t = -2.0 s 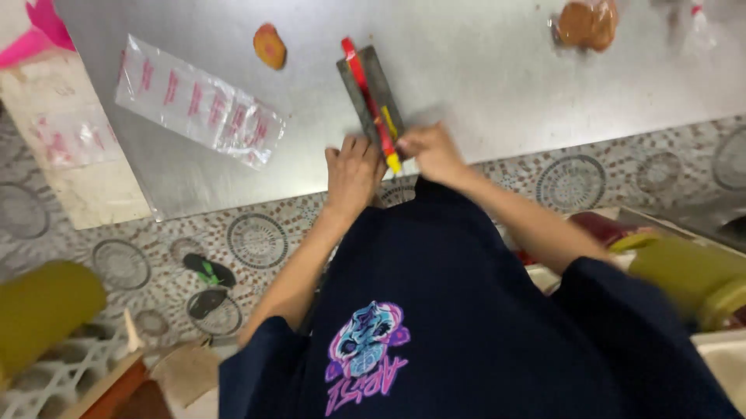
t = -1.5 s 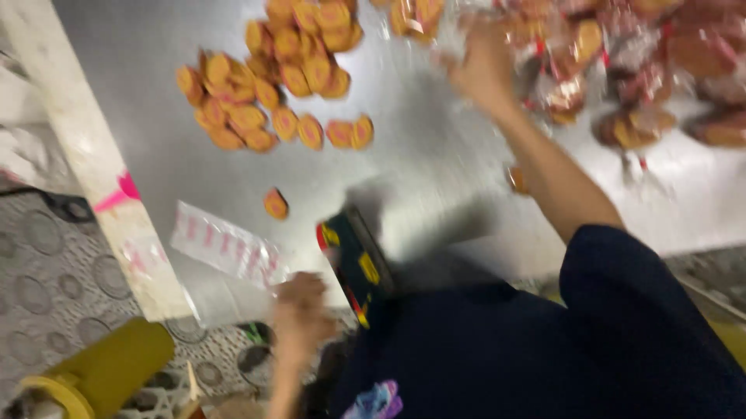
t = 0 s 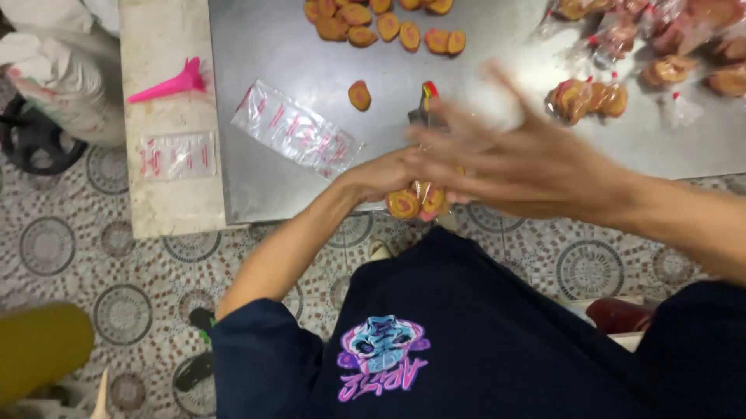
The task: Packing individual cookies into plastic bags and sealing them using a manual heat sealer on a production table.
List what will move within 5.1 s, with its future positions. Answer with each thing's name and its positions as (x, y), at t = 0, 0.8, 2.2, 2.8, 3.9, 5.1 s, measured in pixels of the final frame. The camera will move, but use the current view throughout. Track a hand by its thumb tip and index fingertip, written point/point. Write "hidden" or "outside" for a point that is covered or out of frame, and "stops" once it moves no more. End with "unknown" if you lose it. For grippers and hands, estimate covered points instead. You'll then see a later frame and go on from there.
clear bag of swirl cookies: (417, 200) (424, 264) hidden hidden hidden hidden
clear plastic cookie bag: hidden hidden hidden (352, 78) (315, 103) (271, 206)
stack of orange and pink swirl cookies: (444, 41) (444, 41) (444, 41) (444, 41) (435, 33) (378, 21)
left hand: (451, 182)/(476, 188) (472, 203)/(475, 220) (320, 152)/(316, 155) (324, 103)/(329, 99) (314, 117)/(310, 118) (251, 205)/(248, 206)
right hand: (462, 178)/(402, 163) (476, 206)/(464, 205) (341, 176)/(344, 153) (371, 16)/(370, 29) (430, 45)/(447, 21) (368, 25)/(374, 26)

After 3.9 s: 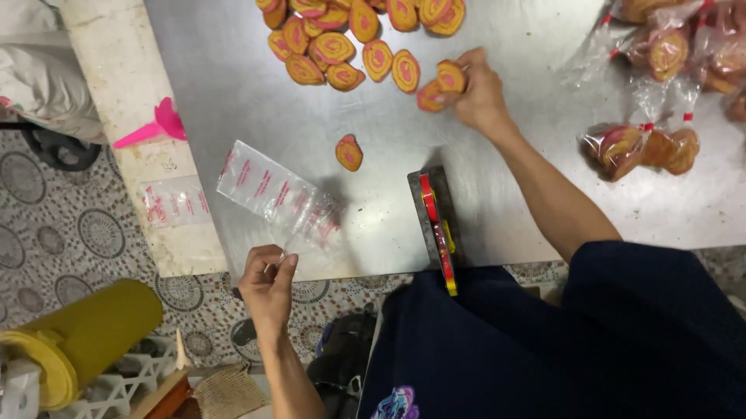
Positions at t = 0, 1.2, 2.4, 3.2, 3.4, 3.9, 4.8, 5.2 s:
clear plastic cookie bag: (291, 239) (264, 323) (315, 312) (333, 219) (324, 208) (323, 202) (284, 387) outside
stack of orange and pink swirl cookies: (442, 86) (369, 81) (330, 339) (350, 233) (337, 220) (347, 222) (371, 337) outside
left hand: (292, 256)/(287, 263) (246, 323)/(242, 328) (310, 298)/(316, 297) (322, 226)/(326, 225) (309, 213)/(312, 212) (321, 220)/(320, 221) (318, 396)/(329, 336) (411, 417)/(417, 407)
right hand: (436, 100)/(459, 67) (354, 89)/(362, 83) (314, 374)/(311, 307) (341, 239)/(346, 213) (331, 222)/(334, 210) (329, 226)/(349, 208) outside/(280, 404) (366, 383)/(433, 387)

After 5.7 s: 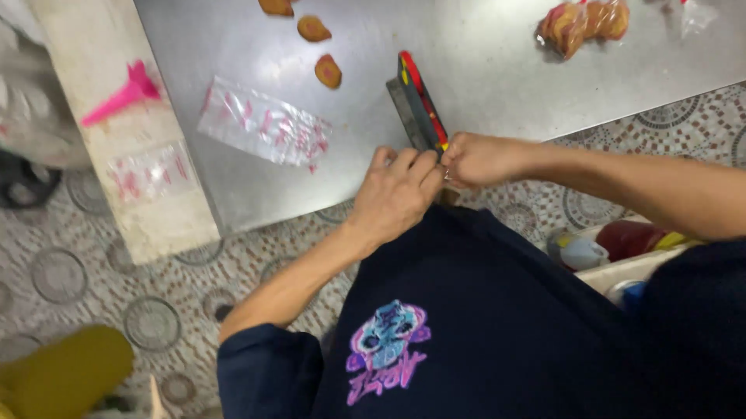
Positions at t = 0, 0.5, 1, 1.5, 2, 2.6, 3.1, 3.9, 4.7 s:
clear plastic cookie bag: (444, 175) (413, 167) (442, 168) outside hidden hidden hidden hidden hidden
clear bag of swirl cookies: hidden hidden hidden hidden hidden (485, 24) (426, 195) (450, 144) outside
stack of orange and pink swirl cookies: (416, 186) (413, 169) (504, 56) outside hidden hidden hidden hidden hidden
left hand: (441, 182)/(435, 175) (423, 123)/(448, 122) (408, 176)/(406, 162) (453, 81)/(398, 32) (391, 211)/(373, 202) (515, 47)/(505, 59) (460, 180)/(451, 195) (440, 148)/(432, 149) outside
right hand: (444, 172)/(457, 187) (465, 123)/(433, 123) (448, 142)/(444, 137) outside unknown

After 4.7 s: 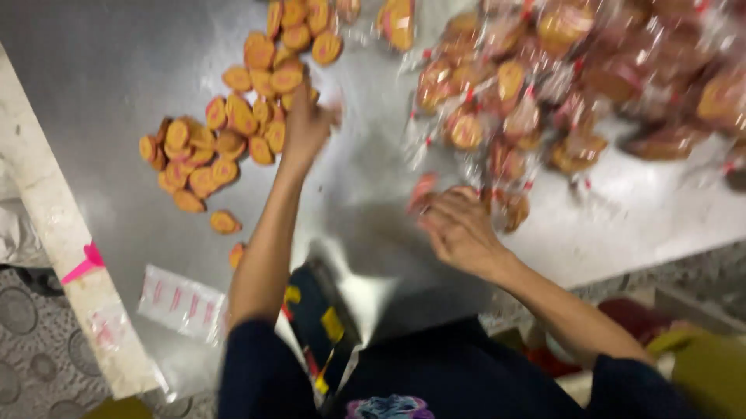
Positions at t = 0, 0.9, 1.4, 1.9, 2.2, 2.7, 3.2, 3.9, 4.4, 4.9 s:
clear bag of swirl cookies: (396, 23) outside outside outside outside (311, 367) (397, 174) hidden hidden hidden
left hand: (335, 117)/(315, 104) outside outside outside outside (315, 364)/(311, 355) (187, 371)/(183, 360) (190, 368)/(165, 353) (204, 340)/(162, 299) (215, 312)/(211, 300)
right hand: (417, 230)/(428, 229) outside outside outside outside (335, 337)/(340, 324) (420, 203)/(400, 203) (212, 311)/(202, 298) (180, 313)/(187, 313) (231, 315)/(235, 312)

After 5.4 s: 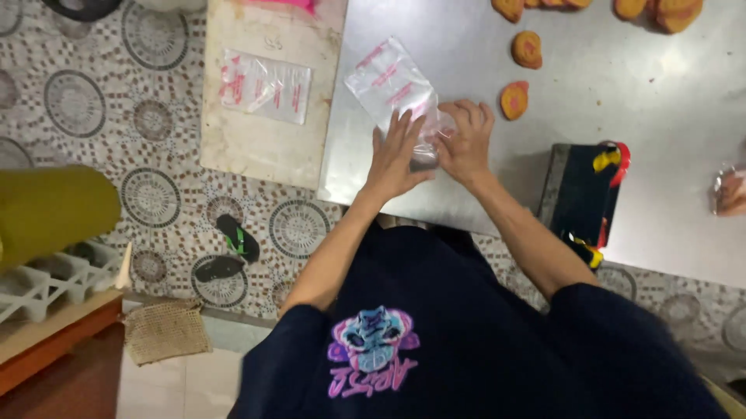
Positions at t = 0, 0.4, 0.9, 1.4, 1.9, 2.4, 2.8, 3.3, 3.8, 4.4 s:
clear plastic cookie bag: (431, 134) (533, 123) (434, 181) (398, 135) (411, 127) (377, 189) (342, 207) (443, 136) (434, 59) (453, 113)
orange and pink swirl cookie: (514, 100) (514, 100) (514, 100) (514, 100) (517, 104) (385, 215) (358, 229) (440, 140) (427, 56) (455, 89)
orange and pink swirl cookie: (527, 49) (527, 49) (527, 49) (538, 38) (519, 99) (385, 212) (357, 228) (445, 140) (431, 53) (457, 89)
small stack of orange and pink swirl cookies: hidden hidden hidden hidden hidden hidden hidden hidden outside (464, 142)
left hand: (431, 174)/(425, 116) (477, 161)/(492, 129) (433, 206)/(432, 191) (382, 139)/(380, 135) (403, 100)/(403, 104) (374, 168)/(374, 182) (348, 207)/(348, 215) (423, 130)/(422, 141) (434, 80)/(432, 88) (434, 118)/(435, 129)
right hand: (430, 137)/(442, 142) (594, 97)/(578, 125) (429, 174)/(426, 183) (534, 60)/(546, 31) (512, 112)/(517, 95) (394, 217)/(384, 204) (359, 238)/(355, 220) (416, 150)/(447, 126) outside (477, 151)/(470, 130)

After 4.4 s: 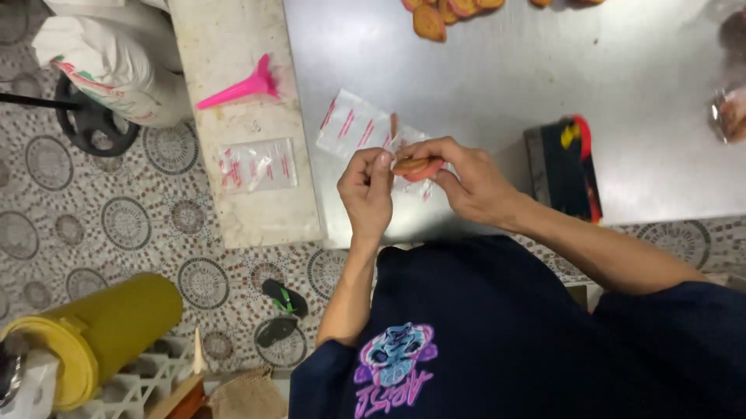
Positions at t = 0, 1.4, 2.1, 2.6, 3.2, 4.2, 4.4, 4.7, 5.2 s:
clear plastic cookie bag: (399, 145) (536, 258) (536, 243) (557, 243) (491, 201) (737, 55) (737, 55) hidden hidden
clear bag of swirl cookies: hidden hidden hidden hidden hidden outside outside (713, 198) (592, 308)
left hand: (384, 156)/(391, 163) (630, 338)/(656, 317) (584, 295)/(585, 270) (595, 276)/(585, 285) (515, 217)/(510, 218) (653, 146)/(620, 133) (630, 99)/(632, 53) outside (638, 296)/(632, 306)
right hand: (432, 170)/(416, 156) (662, 357)/(654, 335) (587, 274)/(606, 277) (599, 271)/(589, 271) (648, 206)/(651, 164) outside outside outside/(738, 103) (655, 283)/(622, 271)

